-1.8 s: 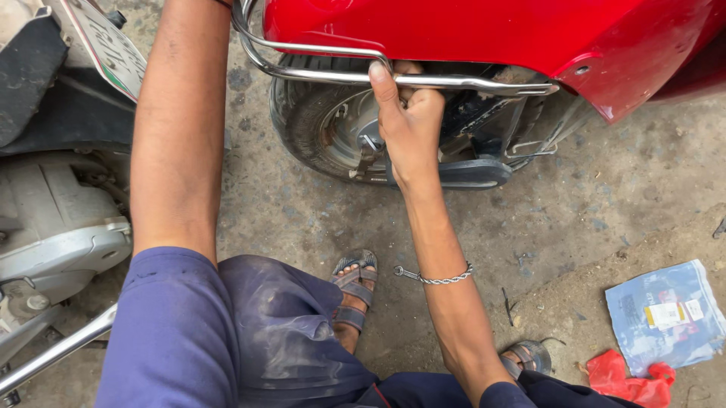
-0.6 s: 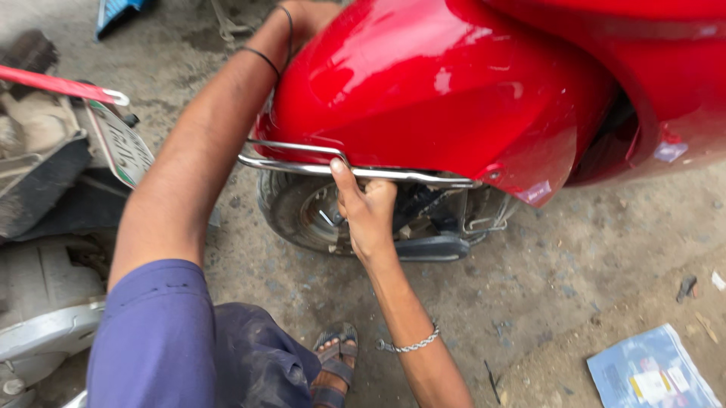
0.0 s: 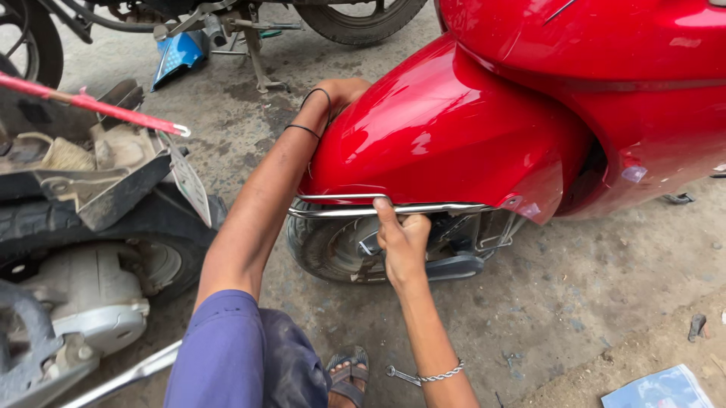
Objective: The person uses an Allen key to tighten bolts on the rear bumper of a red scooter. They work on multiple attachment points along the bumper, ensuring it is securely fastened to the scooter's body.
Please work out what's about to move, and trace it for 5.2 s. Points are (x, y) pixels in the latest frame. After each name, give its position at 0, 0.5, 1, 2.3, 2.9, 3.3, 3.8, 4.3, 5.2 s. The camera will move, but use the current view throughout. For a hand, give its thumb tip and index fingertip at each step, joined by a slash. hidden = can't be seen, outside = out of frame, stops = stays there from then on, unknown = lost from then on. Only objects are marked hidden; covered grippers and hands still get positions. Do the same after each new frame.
chrome tubular bumper guard: (365, 211) (361, 268) (373, 272) (383, 265) (383, 266) (388, 271) (380, 270) (372, 267) (364, 267)
L-shaped Allen key: (366, 248) (397, 285) (400, 289) (425, 282) (424, 287) (423, 288) (410, 294) (405, 294) (395, 296)
red scooter front fender with wheel: (437, 142) (434, 156) (440, 171) (437, 177) (442, 179) (441, 179) (453, 181) (461, 183) (489, 191)
left hand: (384, 104)/(377, 109) (364, 124)/(359, 141) (332, 146)/(365, 141) (361, 134)/(363, 136) (375, 104)/(384, 119) (362, 102)/(376, 111) (372, 98)/(384, 106) (374, 95)/(385, 105) (377, 75)/(386, 89)
right hand: (381, 203)/(381, 210) (428, 238)/(420, 240) (425, 242)/(416, 241) (436, 242)/(427, 246) (438, 244)/(429, 250) (433, 250)/(423, 257) (427, 252)/(417, 270) (420, 251)/(405, 259) (415, 251)/(406, 272)

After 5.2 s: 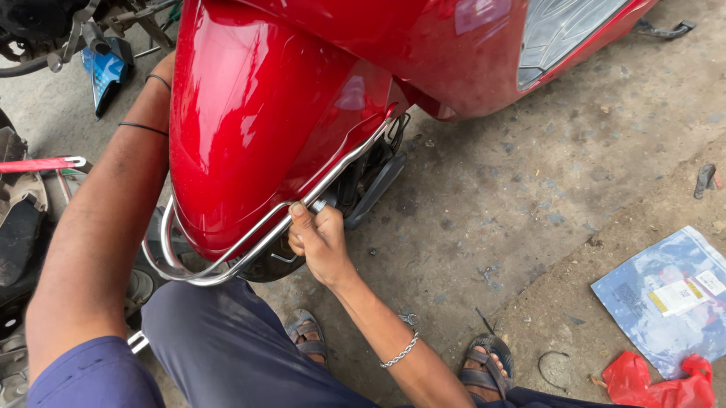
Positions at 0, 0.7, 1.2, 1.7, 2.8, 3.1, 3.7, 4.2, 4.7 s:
chrome tubular bumper guard: (270, 236) (275, 232) (279, 229) (289, 228) (298, 238) (304, 239) (292, 228) (247, 183) (250, 183)
L-shaped Allen key: (287, 260) (300, 251) (310, 249) (327, 233) (333, 235) (332, 231) (327, 231) (263, 231) (315, 200)
red scooter front fender with wheel: (272, 125) (272, 125) (272, 125) (272, 125) (272, 125) (272, 125) (277, 131) (265, 106) (260, 124)
left hand: (217, 22)/(241, 34) (228, 25)/(249, 25) (217, 12)/(242, 15) (198, 24)/(219, 22) (181, 215)/(202, 210) (175, 221)/(198, 208) (173, 200)/(205, 187) (141, 143)/(151, 141) (129, 143)/(160, 142)
right hand: (295, 207)/(298, 230) (300, 203)/(304, 223) (303, 198)/(306, 217) (332, 167)/(334, 202) (349, 161)/(343, 196) (353, 162)/(331, 191) (341, 163)/(336, 199) (276, 153)/(277, 194) (339, 118)/(346, 162)

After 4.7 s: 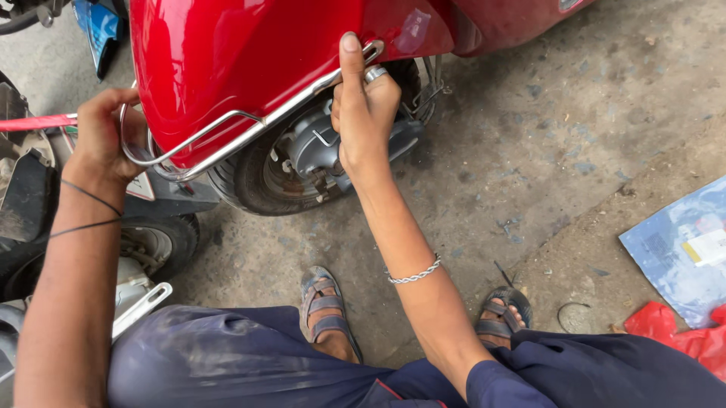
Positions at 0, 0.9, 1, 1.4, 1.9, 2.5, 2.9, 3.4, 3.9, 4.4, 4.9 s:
chrome tubular bumper guard: (256, 129) (264, 135) (259, 135) (244, 125) (246, 120) (244, 118) (247, 116) (241, 115) (239, 115) (242, 111) (236, 106)
L-shaped Allen key: (327, 142) (342, 146) (338, 146) (321, 148) (327, 152) (297, 135) (283, 144) (274, 143) (268, 135) (324, 132) (322, 139)
red scooter front fender with wheel: (261, 51) (272, 31) (272, 31) (272, 31) (270, 27) (275, 17) stops
left hand: (128, 92)/(160, 91) (121, 96)/(171, 80) (119, 93)/(169, 78) (109, 94)/(159, 88) (121, 108)/(138, 95) (123, 104)/(140, 91) (122, 98)/(141, 87) (128, 100)/(143, 91) (131, 93)/(158, 83) (126, 93)/(170, 90) (173, 117)/(195, 97)
right hand: (350, 42)/(359, 97) (362, 47)/(366, 104) (357, 45)/(357, 105) (334, 39)/(336, 109) (325, 41)/(321, 87) (334, 70)/(328, 102) (350, 75)/(331, 84) (349, 74)/(328, 95) (343, 74)/(318, 90) (343, 70)/(337, 88) (333, 72)/(327, 96)

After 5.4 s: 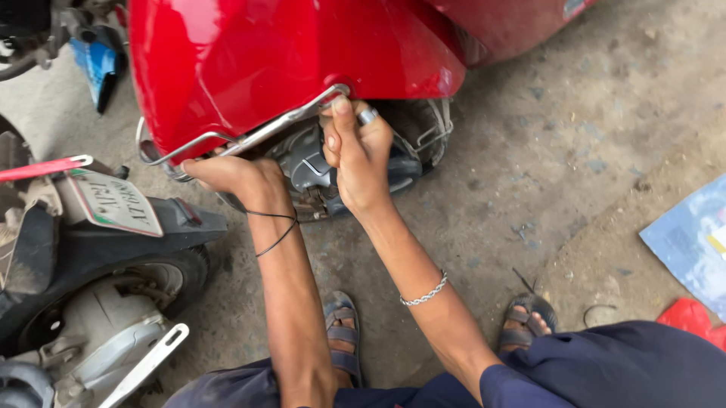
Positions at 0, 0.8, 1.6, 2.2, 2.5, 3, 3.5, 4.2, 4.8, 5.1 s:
chrome tubular bumper guard: (240, 146) (251, 143) (237, 137) (261, 148) (234, 143) (239, 138) (241, 133) (236, 140) (227, 139) (226, 144)
L-shaped Allen key: (319, 171) hidden hidden hidden hidden hidden hidden (414, 179) (476, 198) hidden
left hand: (182, 152)/(197, 123) (240, 107)/(273, 66) (301, 85)/(339, 87) (340, 84)/(363, 78) (304, 94)/(332, 93) (311, 85)/(339, 92) (318, 72)/(359, 80) (310, 77)/(336, 82) (295, 68)/(332, 72) (305, 86)/(318, 70)
right hand: (345, 103)/(329, 120) (350, 86)/(342, 119) (350, 81)/(337, 97) (380, 77)/(382, 105) (351, 89)/(348, 106) (361, 83)/(356, 104) (374, 73)/(371, 109) (429, 94)/(424, 121) (469, 162)/(455, 158) (487, 157)/(482, 163)

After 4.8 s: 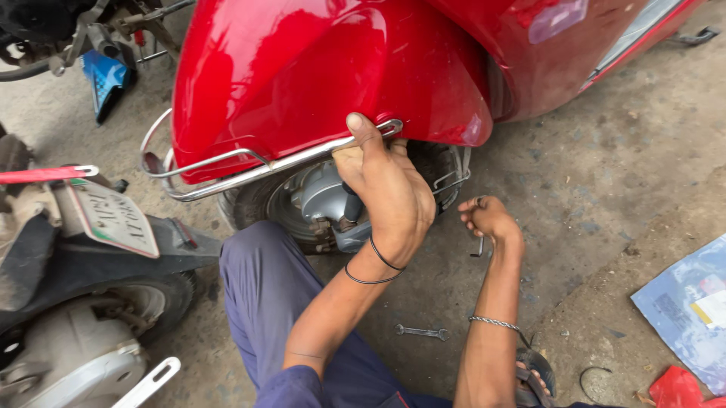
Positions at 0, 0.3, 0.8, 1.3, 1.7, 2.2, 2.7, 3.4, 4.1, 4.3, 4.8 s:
chrome tubular bumper guard: (270, 168) (266, 172) (291, 188) (294, 190) (295, 189) (295, 186) (300, 188) (293, 189) (296, 186) (293, 185) (289, 180)
L-shaped Allen key: (480, 247) hidden hidden hidden hidden (464, 270) stops
left hand: (348, 111)/(378, 118) (353, 127)/(362, 114) (386, 131)/(375, 112) (387, 128)/(386, 117) (391, 126)/(400, 119) (391, 126)/(410, 135) (390, 130)/(423, 142) (299, 171)/(335, 149) (132, 170)/(196, 157) (157, 164)/(183, 153) (165, 163)/(187, 150)
right hand: (473, 212)/(459, 206) (490, 209)/(484, 214) (484, 246)/(484, 245) (461, 229)/(452, 229) (454, 242)/(447, 236) (434, 146)/(425, 161) (410, 130)/(405, 152) (411, 115)/(400, 151) (407, 117)/(397, 153) (406, 119)/(392, 154) (391, 136)/(380, 155)

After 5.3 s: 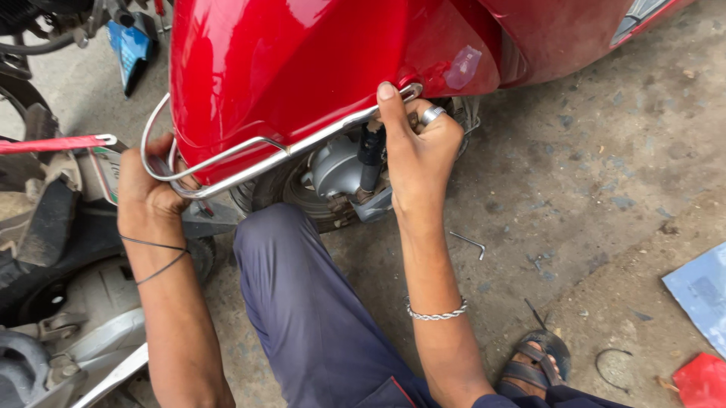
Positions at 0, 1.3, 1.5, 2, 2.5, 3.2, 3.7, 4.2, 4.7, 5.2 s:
small metal bolt: hidden hidden hidden (400, 121) (407, 117) (400, 123) (406, 119) (402, 115) (399, 111) (401, 93)
left hand: (165, 135)/(185, 125) (174, 130)/(193, 119) (174, 133)/(194, 122) (150, 140)/(170, 126) (206, 153)/(219, 122) (257, 146)/(270, 108) (339, 125)/(349, 106) (341, 122)/(353, 104) (342, 118)/(360, 108) (350, 116)/(367, 100)
right hand: (388, 85)/(389, 133) (365, 97)/(380, 131) (367, 91)/(378, 133) (369, 85)/(378, 126) (373, 80)/(382, 121) (368, 88)/(371, 124) (369, 84)/(378, 128) (392, 109)/(373, 118) (404, 114)/(403, 105) (404, 94)/(413, 83)

